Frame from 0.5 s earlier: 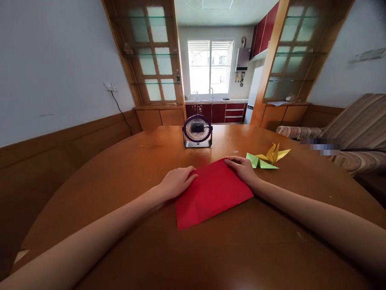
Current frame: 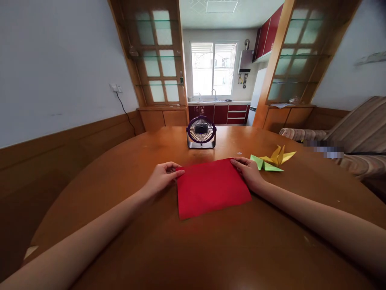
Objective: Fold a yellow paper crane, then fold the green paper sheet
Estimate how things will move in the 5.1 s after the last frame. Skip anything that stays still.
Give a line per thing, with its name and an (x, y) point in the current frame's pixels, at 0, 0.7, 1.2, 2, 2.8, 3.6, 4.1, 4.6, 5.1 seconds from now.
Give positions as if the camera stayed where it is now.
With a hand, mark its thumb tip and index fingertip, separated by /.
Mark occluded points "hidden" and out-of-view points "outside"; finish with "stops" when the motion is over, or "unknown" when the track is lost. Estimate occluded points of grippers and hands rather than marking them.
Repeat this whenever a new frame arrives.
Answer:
left hand: (187, 171)/(183, 171) (184, 168)/(181, 168) stops

